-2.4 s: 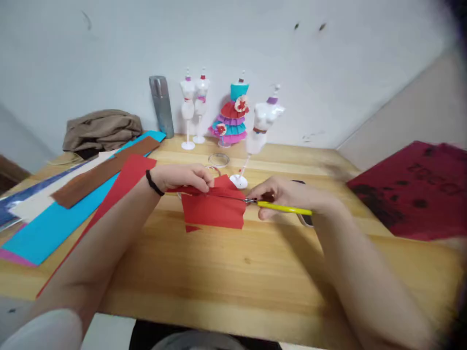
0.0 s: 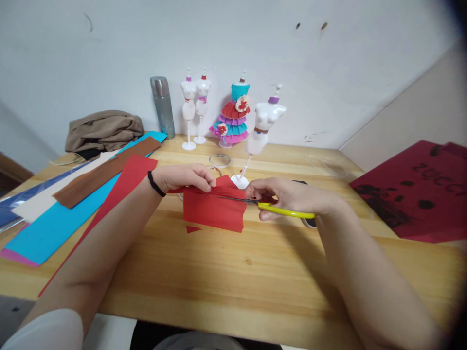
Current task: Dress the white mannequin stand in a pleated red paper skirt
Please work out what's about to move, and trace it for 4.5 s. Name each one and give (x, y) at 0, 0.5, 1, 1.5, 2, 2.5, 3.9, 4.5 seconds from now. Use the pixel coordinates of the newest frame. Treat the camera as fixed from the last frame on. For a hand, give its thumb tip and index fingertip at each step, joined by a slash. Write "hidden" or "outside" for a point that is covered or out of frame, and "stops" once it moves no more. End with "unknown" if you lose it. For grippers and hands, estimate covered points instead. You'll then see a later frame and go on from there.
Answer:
pleated red paper: (209, 191) (208, 192) (208, 191) (208, 192) (208, 191) (208, 191) (207, 193) (197, 157)
flat red paper piece: (214, 214) (215, 214) (215, 213) (215, 214) (215, 215) (215, 214) (209, 225) (209, 225)
left hand: (211, 194)/(211, 191) (211, 195)/(212, 191) (212, 194)/(213, 191) (213, 197)/(213, 193) (212, 194)/(213, 191) (212, 193)/(212, 192) (212, 195)/(211, 194) (202, 156)/(201, 160)
right hand: (256, 224)/(251, 207) (254, 222)/(254, 203) (253, 221)/(253, 203) (256, 225)/(254, 204) (257, 226)/(257, 203) (253, 222)/(255, 203) (257, 230)/(257, 208) (260, 228)/(242, 200)

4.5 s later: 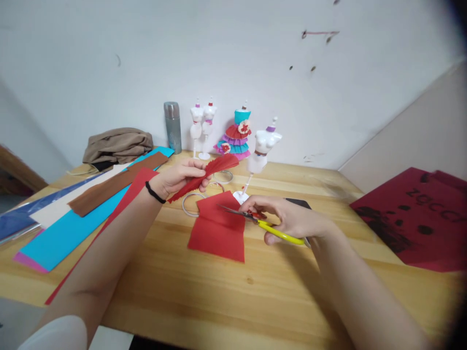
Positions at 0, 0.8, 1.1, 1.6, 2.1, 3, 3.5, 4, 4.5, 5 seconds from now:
scissors with yellow and red handles: (263, 224) (220, 236) stops
pleated red paper: (204, 175) (217, 176) (233, 178) (240, 172) (242, 168) (233, 168) (233, 148) (241, 143) (246, 145) (246, 145)
left hand: (209, 175)/(207, 178) (224, 173)/(225, 177) (240, 181)/(238, 185) (241, 182)/(238, 187) (226, 181)/(233, 177) (230, 186)/(234, 185) (230, 163)/(235, 168) (239, 156)/(239, 143) (243, 159)/(241, 144) (244, 161)/(239, 146)
right hand: (261, 245)/(244, 217) (226, 199)/(224, 188) (232, 182)/(230, 176) (238, 172)/(241, 173) (235, 176)/(237, 170) (234, 174)/(240, 173) (271, 159)/(275, 150) (258, 162)/(258, 149) (255, 163)/(254, 151) (252, 163)/(251, 151)

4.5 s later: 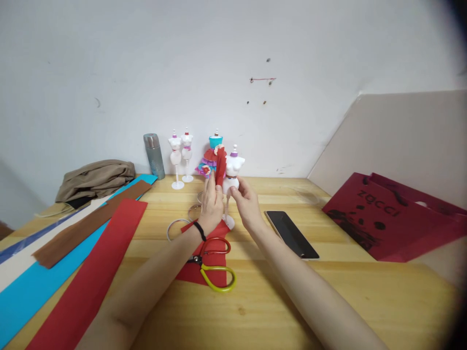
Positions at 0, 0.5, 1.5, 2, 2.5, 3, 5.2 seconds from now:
pleated red paper: (220, 170) (220, 170) (218, 170) (222, 171) (221, 173) (225, 176) (228, 182)
left hand: (219, 183)/(216, 169) (220, 185)/(215, 171) (220, 186)/(215, 170) (226, 190)/(217, 167) (226, 189)/(218, 167) (227, 191)/(223, 171) (222, 180)/(233, 176)

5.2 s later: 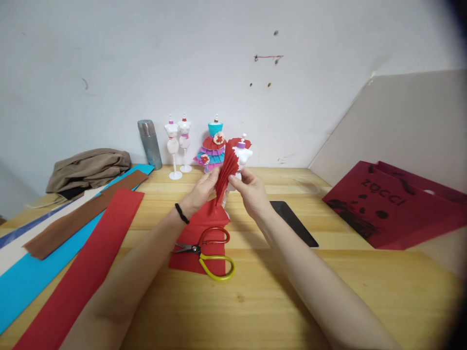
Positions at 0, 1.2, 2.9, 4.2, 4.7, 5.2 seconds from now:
left hand: (221, 168)/(233, 164) (230, 180)/(235, 162) unknown

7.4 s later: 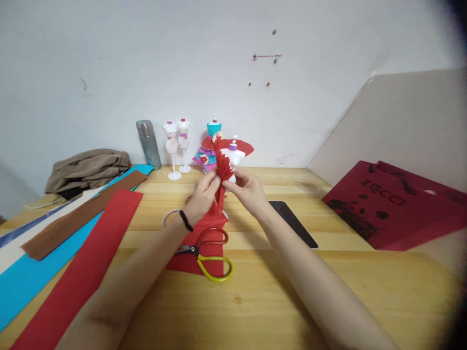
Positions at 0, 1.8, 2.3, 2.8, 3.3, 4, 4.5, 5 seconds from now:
right hand: (221, 182)/(219, 174) (221, 184)/(221, 178) (220, 184)/(221, 178) (219, 182)/(218, 175) (220, 181)/(217, 176) (219, 183)/(219, 180) (225, 177)/(223, 184) (224, 177)/(217, 176)

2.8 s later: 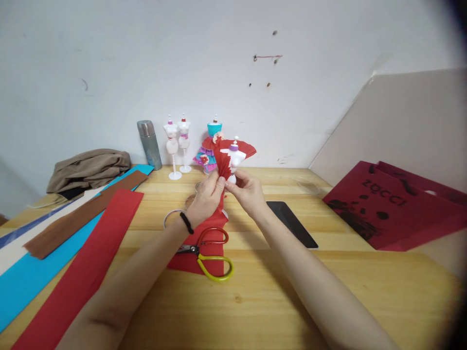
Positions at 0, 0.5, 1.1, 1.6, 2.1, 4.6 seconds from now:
right hand: (220, 182)/(219, 175) (220, 181)/(218, 176) (219, 183)/(219, 180) (226, 177)/(224, 185) (225, 178)/(218, 176) (224, 179)/(230, 174)

